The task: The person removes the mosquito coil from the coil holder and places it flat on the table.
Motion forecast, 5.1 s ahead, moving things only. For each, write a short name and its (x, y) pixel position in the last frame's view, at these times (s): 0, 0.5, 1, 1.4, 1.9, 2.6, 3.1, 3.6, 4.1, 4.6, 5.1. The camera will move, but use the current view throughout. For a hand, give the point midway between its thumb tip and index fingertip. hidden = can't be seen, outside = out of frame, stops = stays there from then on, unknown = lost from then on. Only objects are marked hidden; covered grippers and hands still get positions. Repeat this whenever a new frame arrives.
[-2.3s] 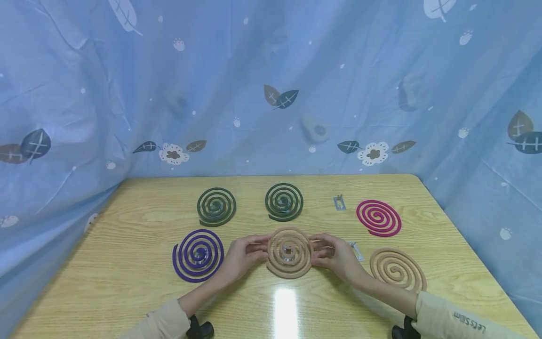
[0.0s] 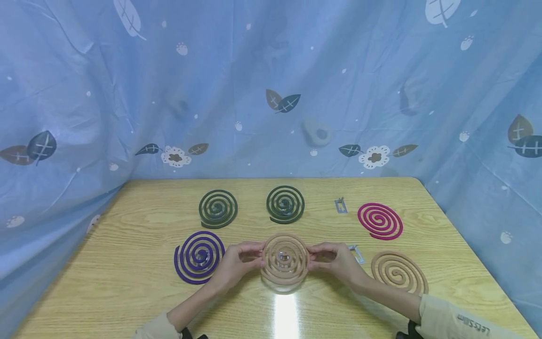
tan mosquito coil: (285, 260) (288, 260) (293, 262) (299, 267) (305, 269) (313, 271) (319, 271) (324, 273) (325, 275) stops
left hand: (267, 257) (270, 259) (275, 262) (281, 266) (286, 269) (294, 270) (300, 270) (306, 274) (307, 276) stops
right hand: (309, 262) (313, 263) (318, 265) (325, 269) (330, 271) (338, 273) (344, 273) (348, 273) stops

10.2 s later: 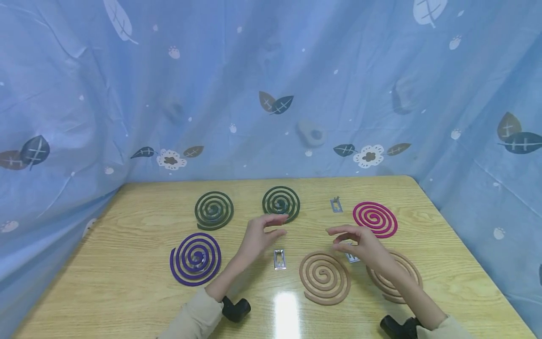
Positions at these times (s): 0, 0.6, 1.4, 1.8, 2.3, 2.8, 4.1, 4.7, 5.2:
left hand: (289, 226) (267, 203) (264, 200) (266, 200) (267, 201) (266, 203) (267, 203) (268, 204) (269, 208)
right hand: (332, 241) (309, 211) (300, 203) (298, 201) (299, 203) (300, 205) stops

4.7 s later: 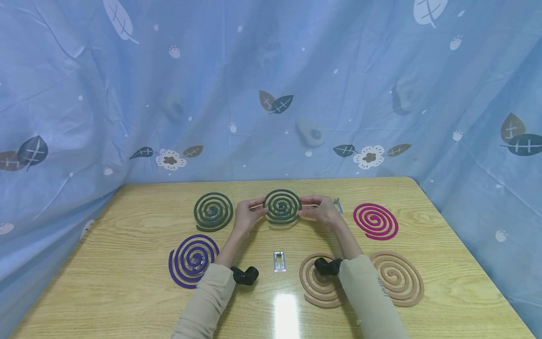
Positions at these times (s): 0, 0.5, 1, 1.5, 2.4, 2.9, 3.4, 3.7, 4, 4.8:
dark green mosquito coil: (282, 205) (283, 208) (287, 211) (291, 212) (298, 216) (302, 218) (306, 218) (308, 219) (311, 220) (312, 223)
left hand: (267, 205) (269, 209) (271, 211) (276, 212) (284, 216) (287, 218) (292, 218) (295, 219) (297, 221) (298, 223)
right hand: (301, 208) (302, 209) (304, 212) (309, 214) (317, 217) (321, 219) (325, 219) (328, 220) (331, 223) (332, 225)

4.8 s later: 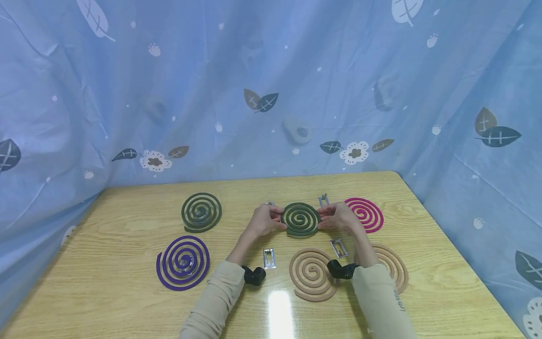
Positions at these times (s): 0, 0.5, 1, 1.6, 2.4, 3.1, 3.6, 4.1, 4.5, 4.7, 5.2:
left hand: (287, 221) (288, 221) (288, 222) (288, 221) (287, 214) (278, 217) (258, 229) (224, 240) (181, 248) (166, 249) (162, 253)
right hand: (320, 221) (321, 222) (321, 222) (321, 222) (322, 214) (319, 211) (311, 227) (287, 243) (259, 255) (246, 259) (213, 266)

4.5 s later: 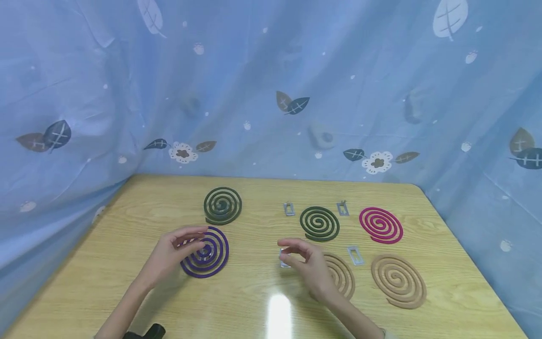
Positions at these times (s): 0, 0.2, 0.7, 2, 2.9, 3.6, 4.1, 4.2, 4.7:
purple mosquito coil: (204, 251) (204, 251) (204, 251) (204, 254) (202, 252) (212, 259) (219, 263) (222, 262) (230, 264)
left hand: (206, 237) (191, 237) (186, 241) (192, 241) (190, 238) (195, 249) (200, 256) (203, 257) (210, 264)
right hand: (279, 252) (267, 255) (234, 257) (227, 260) (229, 260) (238, 259) (243, 260) (244, 259) (248, 266)

